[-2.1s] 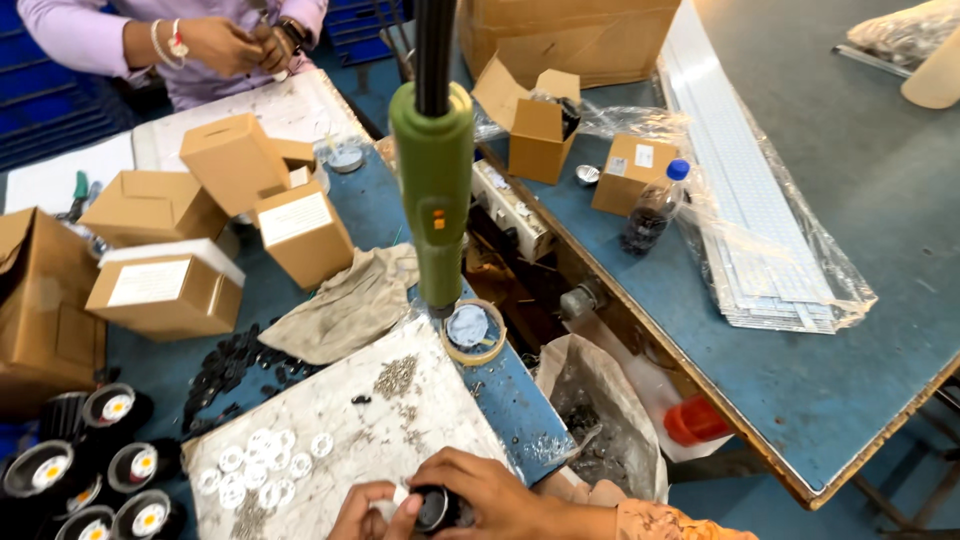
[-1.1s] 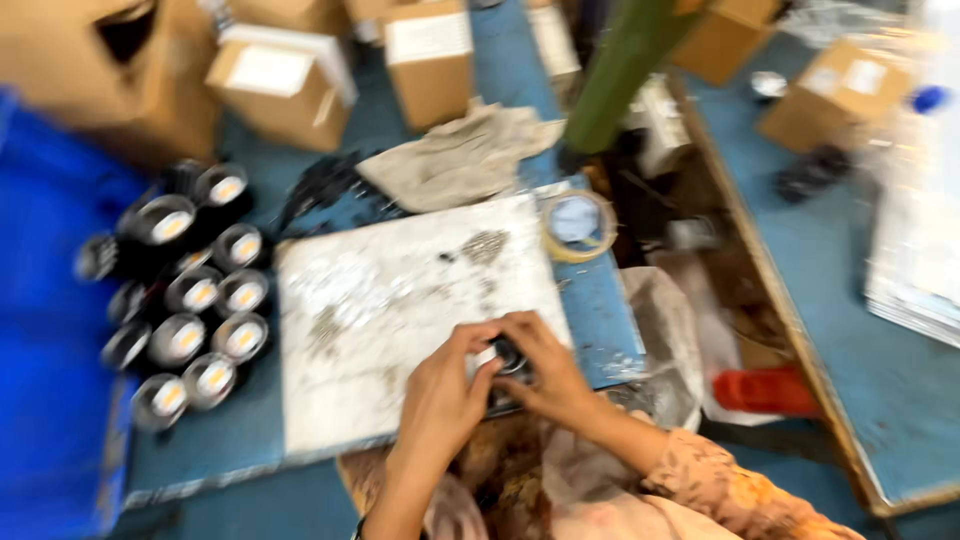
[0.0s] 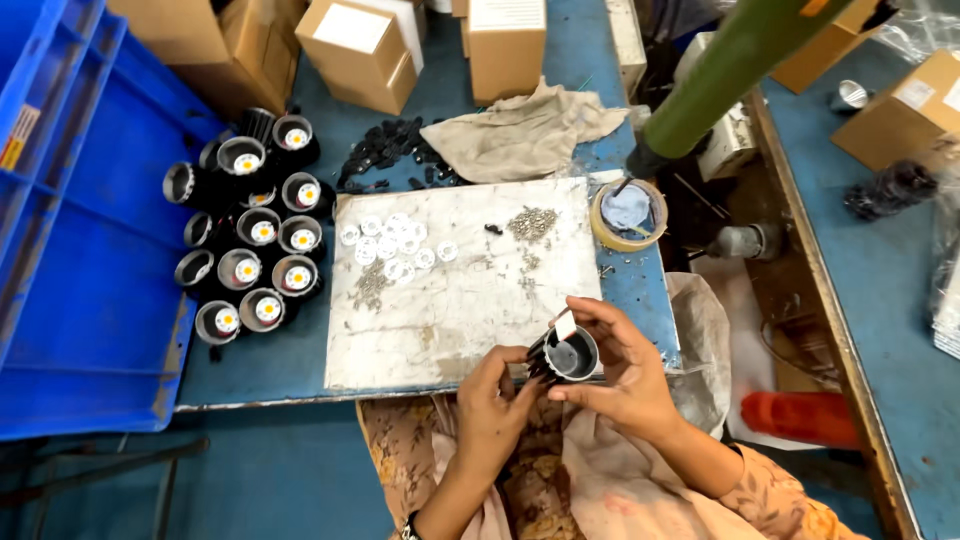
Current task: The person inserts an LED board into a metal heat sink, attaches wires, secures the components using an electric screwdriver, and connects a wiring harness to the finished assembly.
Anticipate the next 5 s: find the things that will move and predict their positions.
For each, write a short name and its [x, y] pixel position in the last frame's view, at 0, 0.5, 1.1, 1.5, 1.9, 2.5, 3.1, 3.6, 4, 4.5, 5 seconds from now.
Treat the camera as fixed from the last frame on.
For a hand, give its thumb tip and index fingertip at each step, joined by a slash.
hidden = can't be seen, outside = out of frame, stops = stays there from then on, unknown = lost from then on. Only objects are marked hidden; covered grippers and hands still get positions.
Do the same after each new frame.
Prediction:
black cylindrical heat sink: [566, 355] [561, 363] [606, 400] [579, 359] [583, 342] [544, 353] [537, 345] [544, 342] [530, 346] [518, 342] [527, 333]
small square wired LED board: [566, 324] [545, 308] [610, 357] [567, 290] [555, 311] [540, 340] [531, 327] [523, 324] [511, 327] [510, 320] [518, 326]
left hand: [537, 381]/[525, 355] [520, 373]/[522, 359] [549, 396]/[566, 375] [553, 371]/[565, 354] [560, 368]/[563, 350] [507, 367]/[502, 340] [513, 335]/[523, 323] [521, 333]/[515, 322] [513, 335]/[511, 321] [507, 328]/[510, 311] [514, 331]/[509, 325]
right hand: [554, 398]/[570, 304] [551, 408]/[553, 322] [565, 421]/[569, 377] [573, 380]/[553, 358] [573, 364]/[566, 357] [527, 395]/[531, 332] [520, 381]/[530, 324] [522, 363]/[546, 316] [517, 376]/[527, 320] [516, 378]/[524, 310] [521, 367]/[527, 302]

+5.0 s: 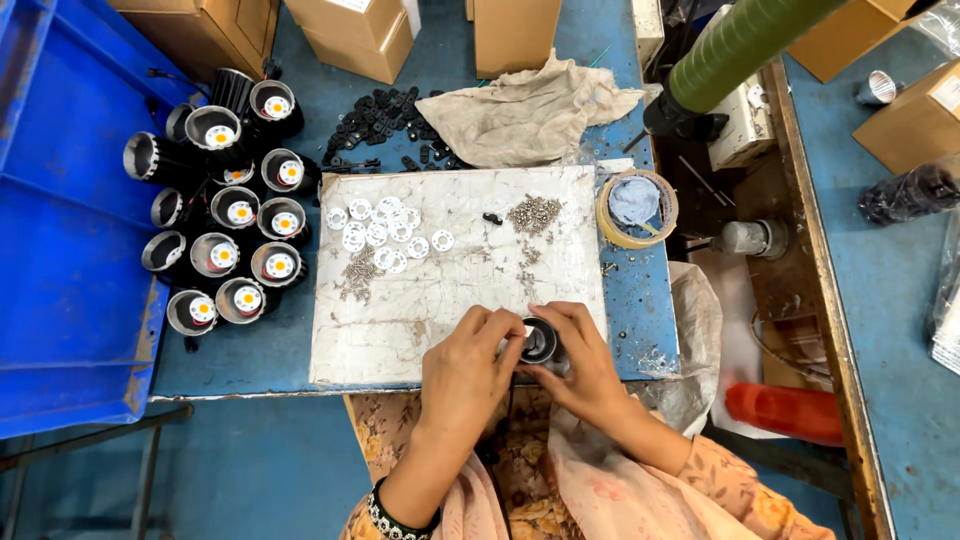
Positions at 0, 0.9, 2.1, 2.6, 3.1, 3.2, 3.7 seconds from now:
small square wired LED board: [526, 332] [539, 348] [543, 350] [533, 345] [532, 348] [528, 350] [537, 364]
left hand: [523, 336]/[517, 329] [535, 351]/[535, 343] [534, 360]/[528, 348] [520, 352]/[519, 345] [520, 358]/[515, 348] [520, 359]/[517, 344] [516, 370]/[523, 358]
right hand: [525, 370]/[536, 303] [555, 351]/[551, 329] [556, 355]/[548, 338] [548, 360]/[545, 347] [544, 361]/[546, 343] [544, 361]/[547, 348] [550, 365]/[542, 352]

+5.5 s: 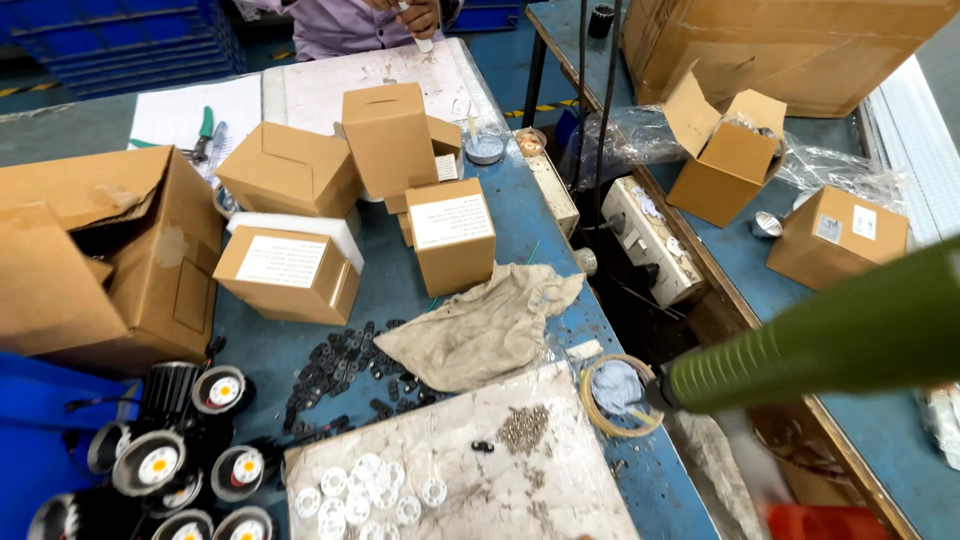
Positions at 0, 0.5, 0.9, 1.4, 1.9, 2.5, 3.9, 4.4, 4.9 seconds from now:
right hand: outside/[506, 520] outside outside outside outside outside outside outside outside

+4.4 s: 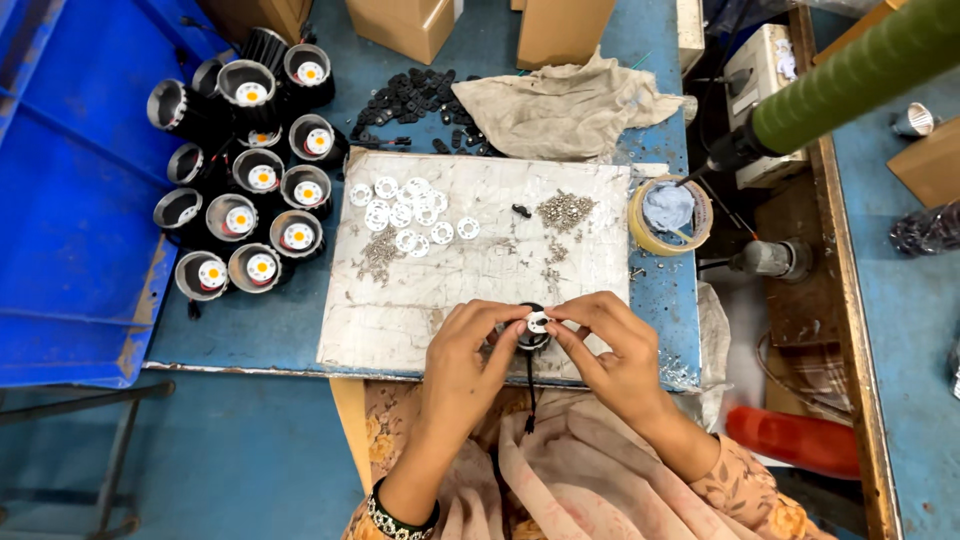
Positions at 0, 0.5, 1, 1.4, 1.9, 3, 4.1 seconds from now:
white plastic LED holder ring: [538, 322] [536, 319] [547, 312] [556, 314] [557, 332] [545, 320] [537, 323]
right hand: [552, 327]/[553, 307] [547, 323]/[551, 310] [560, 311]/[562, 302] [572, 320]/[568, 297] [565, 337]/[562, 322] [555, 322]/[560, 314] [556, 327]/[553, 312]

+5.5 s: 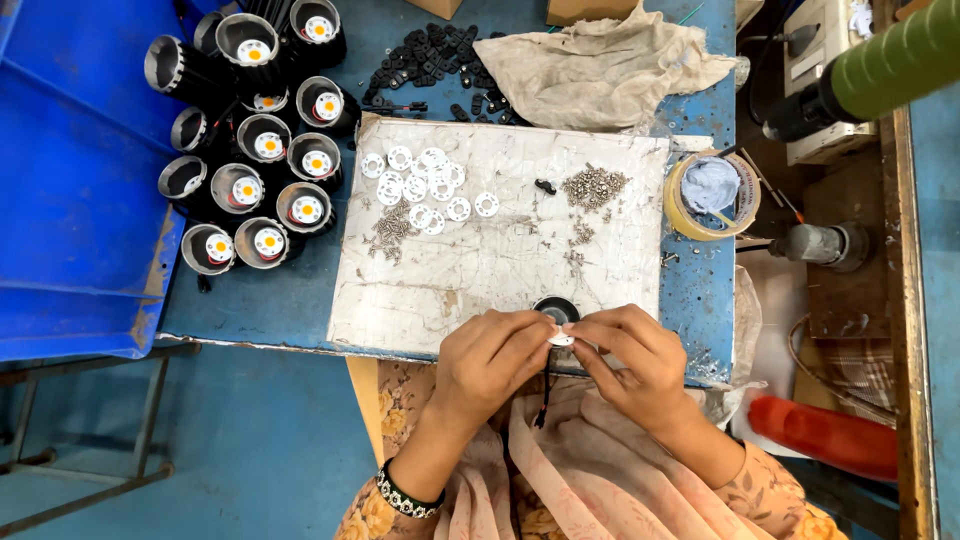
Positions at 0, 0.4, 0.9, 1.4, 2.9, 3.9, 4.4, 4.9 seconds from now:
left hand: [547, 339]/[545, 326] [552, 346]/[545, 337] [540, 352]/[545, 339] [549, 340]/[543, 333] [567, 362]/[549, 307] [564, 352]/[560, 304] [560, 350]/[566, 319] [549, 338]/[563, 325]

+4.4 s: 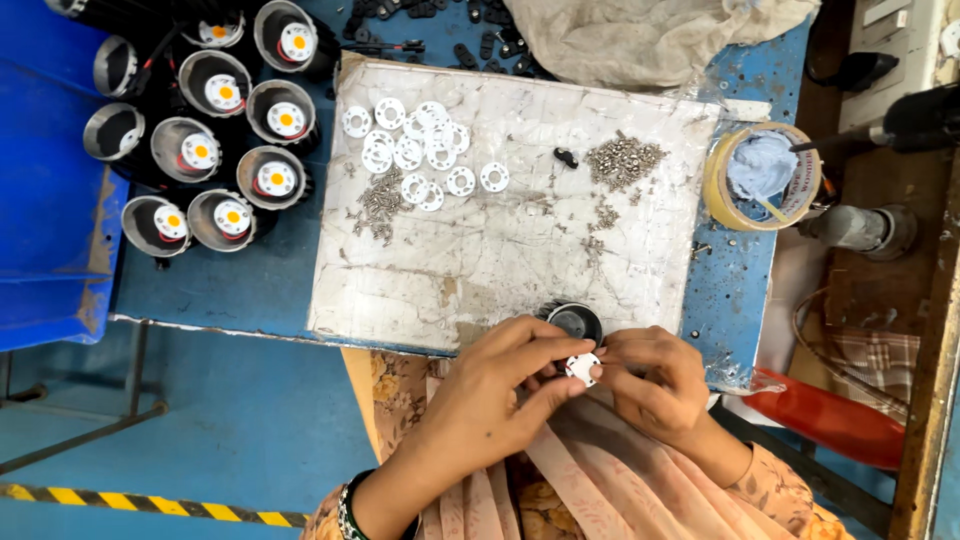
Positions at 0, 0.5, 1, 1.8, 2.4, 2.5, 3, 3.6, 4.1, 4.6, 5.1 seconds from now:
small square wired LED board: [583, 369] [578, 372] [574, 372] [575, 367] [581, 365] [578, 366] [579, 370] [566, 363] [559, 355] stops
white plastic LED holder ring: [583, 369] [578, 372] [574, 372] [575, 367] [581, 365] [578, 366] [579, 370] [566, 363] [559, 355] stops
thin yellowish paste applicator stick: [773, 210] [773, 210] [773, 210] [773, 210] [773, 210] [773, 210] [773, 210] [771, 198] [780, 170] [786, 171] [788, 159]
left hand: [575, 387]/[583, 348] [561, 370]/[578, 352] [563, 367]/[576, 349] [560, 374]/[576, 348] [563, 375]/[561, 369] [561, 376]/[561, 369] [557, 369]/[557, 363] [543, 362]/[547, 353] [539, 353]/[538, 343] stops
right hand: [601, 358]/[598, 368] [593, 362]/[595, 369] [595, 367]/[587, 370] [600, 358]/[594, 362] [593, 355]/[599, 353] [593, 355]/[597, 353] [671, 330]/[699, 315] [796, 220]/[814, 211] [823, 179]/[836, 165] [828, 184]/[844, 170] [824, 173]/[836, 158]

